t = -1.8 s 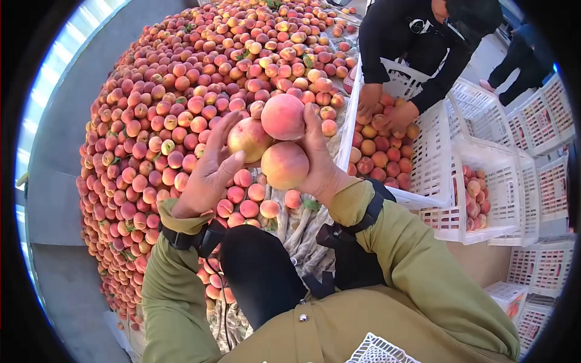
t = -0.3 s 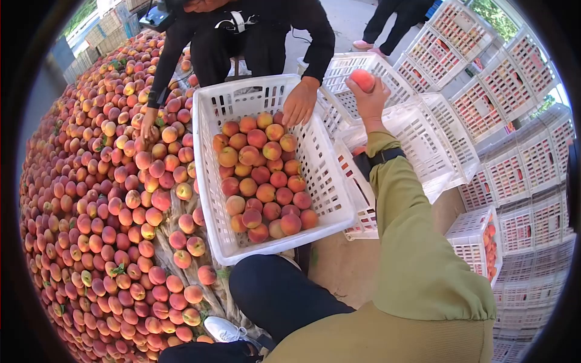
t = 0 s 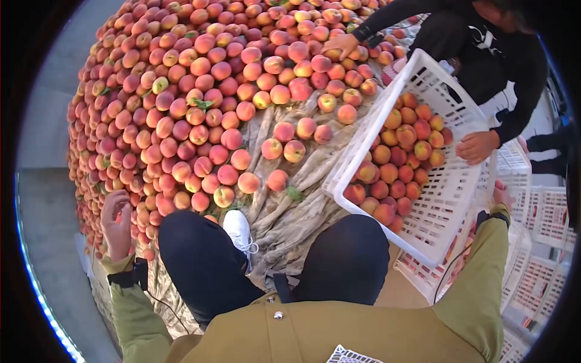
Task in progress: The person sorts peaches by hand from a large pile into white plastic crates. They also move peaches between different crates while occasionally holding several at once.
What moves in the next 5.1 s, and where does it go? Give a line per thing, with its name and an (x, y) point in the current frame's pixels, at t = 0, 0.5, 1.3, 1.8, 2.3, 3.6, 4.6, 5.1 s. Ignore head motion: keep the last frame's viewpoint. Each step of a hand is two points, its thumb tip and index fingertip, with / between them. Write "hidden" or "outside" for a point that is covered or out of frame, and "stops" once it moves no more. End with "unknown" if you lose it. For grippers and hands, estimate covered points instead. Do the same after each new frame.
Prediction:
pair of peaches: (314, 131) (314, 131) (311, 125) (270, 111) (251, 144) (427, 175) hidden hidden
left hand: (127, 207)/(126, 202) (160, 209)/(159, 202) (141, 153)/(147, 140) (157, 125)/(162, 119) (183, 129)/(189, 123) (205, 137)/(212, 131) (157, 130)/(165, 121) (156, 132)/(163, 125)
right hand: (495, 185)/(504, 190) (496, 184)/(494, 186) (295, 119)/(312, 113) (289, 98)/(274, 103) (297, 114)/(244, 121) (433, 155)/(421, 162) (495, 186)/(494, 183) (361, 92)/(359, 86)

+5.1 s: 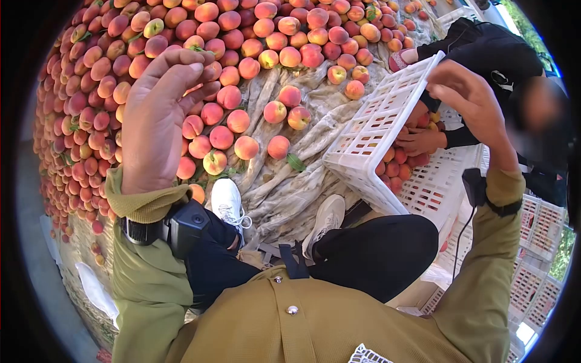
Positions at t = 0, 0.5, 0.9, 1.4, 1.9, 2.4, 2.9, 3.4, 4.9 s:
red-orange peach: (238, 122) (234, 121) (182, 66) (157, 58) (205, 52) (290, 110) (337, 120) (468, 265) hidden
yellow-orange peach: (221, 138) (221, 138) (221, 138) (222, 137) (381, 89) (403, 160) hidden hidden hidden
left hand: (189, 67)/(200, 58) (134, 69)/(141, 57) (154, 64)/(165, 63) (174, 58)/(168, 31) (172, 42)/(218, 28) (264, 78)/(282, 65) (326, 93)/(322, 60) (374, 138)/(386, 109) (203, 102)/(212, 92)
right hand: (437, 92)/(431, 84) (233, 130)/(227, 116) (187, 63)/(195, 49) (218, 142)/(215, 132) (370, 57)/(339, 68) (409, 144)/(400, 143) (432, 180)/(418, 153) (476, 271)/(471, 253) (411, 264)/(417, 263)

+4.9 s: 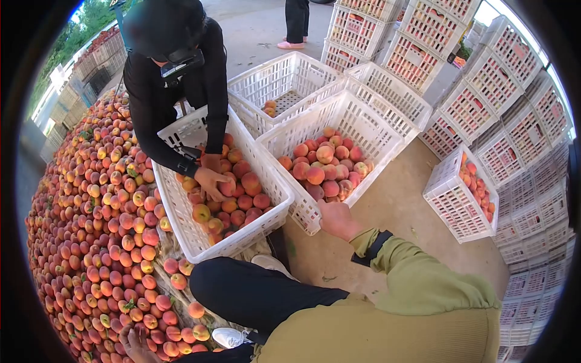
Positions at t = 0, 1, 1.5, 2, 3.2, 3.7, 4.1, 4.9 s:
white plastic crate with peaches: (329, 156) (339, 150) (332, 154) (329, 162) stops
empty white plastic crate: (390, 98) (390, 98) (390, 98) hidden (386, 97) (388, 102) (392, 109) (397, 137)
left hand: (127, 331)/(126, 326) (138, 330)/(135, 327) (138, 323)/(137, 319) unknown
right hand: (323, 215)/(325, 207) (253, 125)/(272, 128) (256, 133)/(268, 132) unknown

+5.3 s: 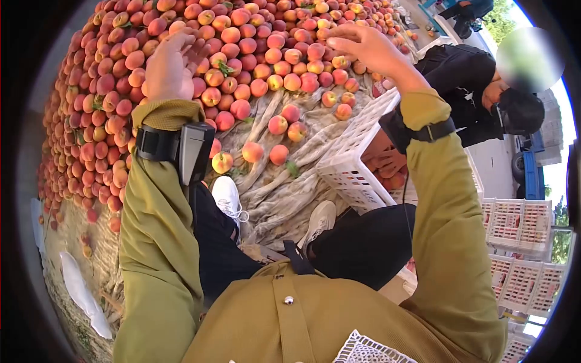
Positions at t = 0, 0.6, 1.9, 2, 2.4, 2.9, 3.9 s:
pair of red peaches: hidden hidden hidden hidden hidden (255, 108) (274, 108)
left hand: (188, 37)/(191, 31) (197, 46)/(200, 41) (207, 48)/(206, 44) (203, 49)/(202, 46) (211, 41)/(213, 46) (204, 34)/(205, 37) (214, 33)/(218, 35)
right hand: (331, 44)/(328, 39) (269, 128)/(271, 120) (265, 113)/(270, 99) (265, 114)/(271, 102) (240, 63)/(241, 63) (241, 118)/(246, 100) (278, 101)/(271, 103)

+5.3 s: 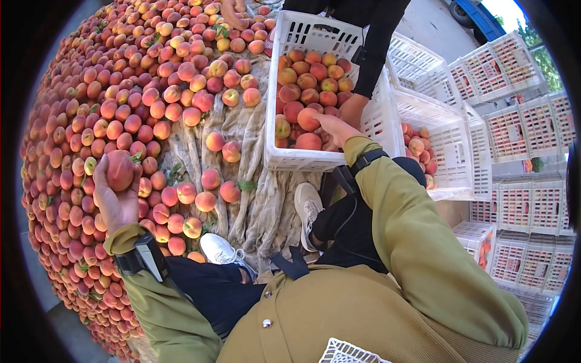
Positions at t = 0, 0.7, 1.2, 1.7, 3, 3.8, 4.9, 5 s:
red and yellow peach: (119, 171) (257, 137) (318, 128) hidden hidden hidden hidden hidden
pair of large peaches: hidden hidden hidden hidden (183, 164) (91, 202) (82, 202) (81, 196)
left hand: (102, 159)/(112, 154) (218, 176)/(209, 130) (145, 162)/(151, 150) (87, 188)/(89, 178) (80, 213)/(78, 206) (74, 199)/(87, 181) (56, 201)/(90, 173) (58, 198)/(90, 170)
right hand: (310, 113)/(313, 127) (254, 123)/(243, 124) (306, 123)/(315, 120) (250, 116)/(250, 111) (189, 179)/(179, 163) (96, 202)/(78, 179) (161, 179)/(160, 159) (158, 176)/(161, 157)

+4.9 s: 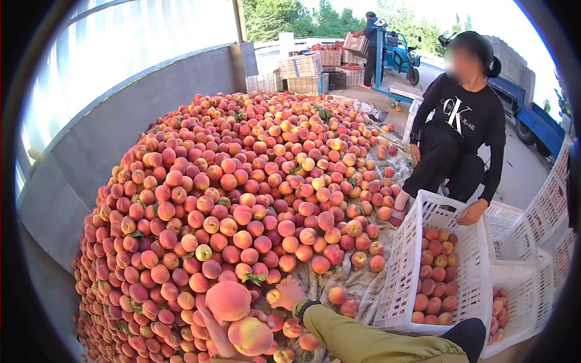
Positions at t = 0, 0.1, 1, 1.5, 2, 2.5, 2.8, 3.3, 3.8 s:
pair of large peaches: (239, 318) (242, 313) (275, 334) (288, 318) (302, 313) (295, 311) (346, 312) (407, 295) (449, 259)
handful of red peaches: (277, 297) (281, 297) (511, 272) (467, 293) (450, 270) (435, 255) hidden hidden hidden
left hand: (200, 295)/(256, 297) (208, 297)/(258, 294) (281, 333)/(275, 297) (306, 316)/(276, 289) (297, 302)/(295, 287) (281, 291)/(307, 286) (330, 293)/(343, 288) (416, 297)/(394, 270) (276, 284)/(269, 274)
right hand: (274, 305)/(278, 288) (275, 303)/(281, 287) (526, 264)/(497, 258) (466, 290)/(459, 281) (455, 257)/(441, 267) (442, 241)/(437, 248) (431, 261)/(421, 263) (426, 274)/(382, 293) (459, 241)/(446, 249)

